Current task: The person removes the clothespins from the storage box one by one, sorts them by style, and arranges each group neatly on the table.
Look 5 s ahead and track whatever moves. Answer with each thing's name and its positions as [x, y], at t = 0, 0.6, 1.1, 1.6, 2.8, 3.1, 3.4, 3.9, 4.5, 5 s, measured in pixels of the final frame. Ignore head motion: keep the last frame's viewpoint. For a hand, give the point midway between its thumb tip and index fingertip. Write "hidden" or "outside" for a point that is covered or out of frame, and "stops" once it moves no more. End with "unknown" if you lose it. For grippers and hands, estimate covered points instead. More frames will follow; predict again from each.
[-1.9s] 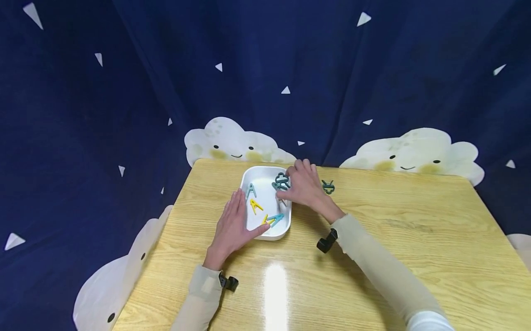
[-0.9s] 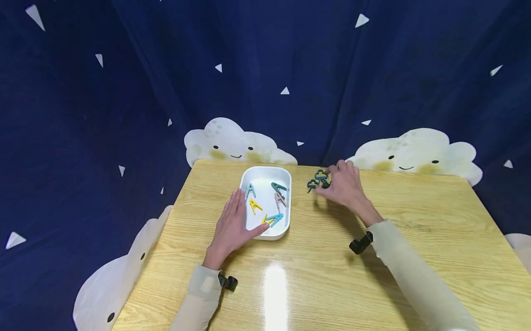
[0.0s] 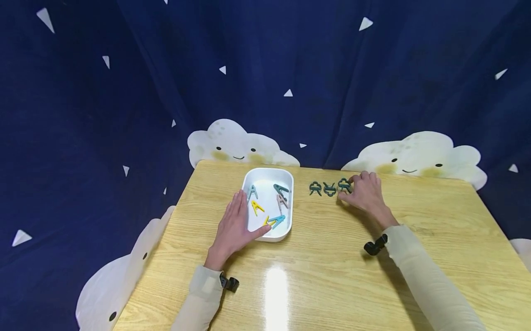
pale pink clothespin: [281, 202] [281, 202] [281, 202] [281, 202] hidden hidden hidden [268, 202] [266, 206] [266, 206]
right hand: [347, 188] [347, 192] [348, 193] [339, 190] [271, 200] [279, 204] [283, 207] [276, 205] [273, 208] [275, 209]

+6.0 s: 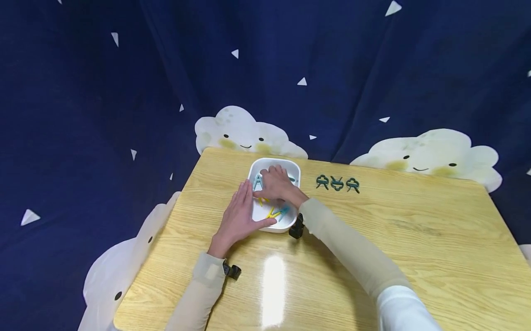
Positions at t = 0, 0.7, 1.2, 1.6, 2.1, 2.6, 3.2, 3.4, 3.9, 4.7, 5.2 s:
pale blue clothespin: [258, 182] [259, 181] [262, 182] [272, 181] [292, 180] [310, 188] [322, 197] stops
right hand: [260, 186] [257, 184] [262, 188] [272, 184] [291, 183] [309, 190] [322, 200] [322, 200] [321, 202] [302, 189] [281, 195]

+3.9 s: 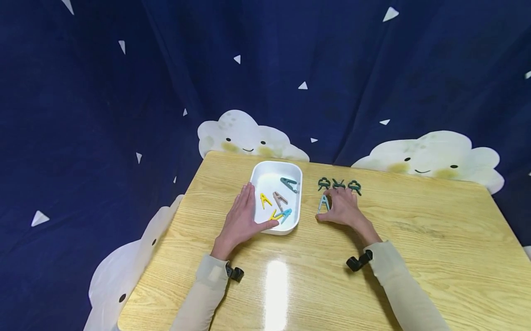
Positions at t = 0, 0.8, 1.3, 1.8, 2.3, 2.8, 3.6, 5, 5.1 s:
right hand: [322, 205] [304, 192] [283, 197] [284, 207] [282, 208] [283, 206] [281, 208] [273, 206] [274, 204]

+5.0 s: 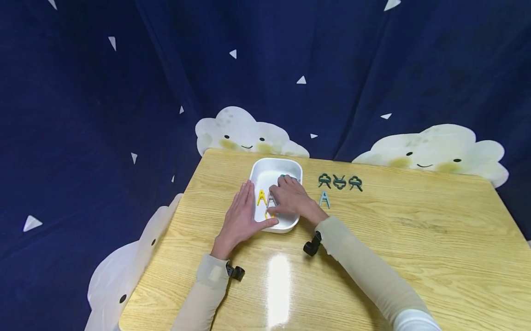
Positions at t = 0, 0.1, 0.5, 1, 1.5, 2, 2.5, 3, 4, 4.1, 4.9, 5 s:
pale pink clothespin: [271, 199] [271, 199] [271, 198] [271, 198] [272, 199] [273, 199] [274, 197] [280, 190] [318, 184] [322, 184] [341, 197] [342, 198]
right hand: [273, 204] [274, 202] [273, 203] [273, 209] [276, 205] [276, 206] [277, 203] [281, 195] [317, 186] [321, 187] [341, 200] [342, 201]

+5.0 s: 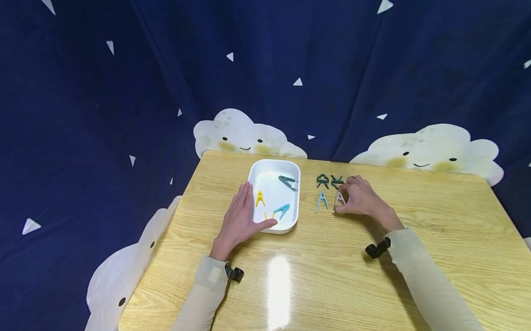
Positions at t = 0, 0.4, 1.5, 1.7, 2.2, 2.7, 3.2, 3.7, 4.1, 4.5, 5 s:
dark teal clothespin: [286, 181] [286, 181] [286, 181] [286, 181] [282, 179] [282, 179] [278, 182] [273, 185] stops
right hand: [340, 201] [341, 201] [304, 189] [297, 187] [290, 188] [290, 187] [284, 191] [278, 196] [276, 193] stops

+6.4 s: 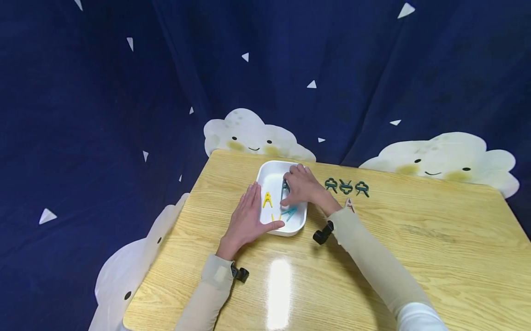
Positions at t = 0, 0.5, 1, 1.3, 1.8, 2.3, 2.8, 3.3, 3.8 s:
dark teal clothespin: [285, 186] [297, 181] [320, 183] [336, 189] [360, 198] [364, 204] stops
right hand: [285, 193] [296, 188] [319, 187] [337, 192] [358, 202] [363, 208] [362, 208] [329, 205] [293, 211]

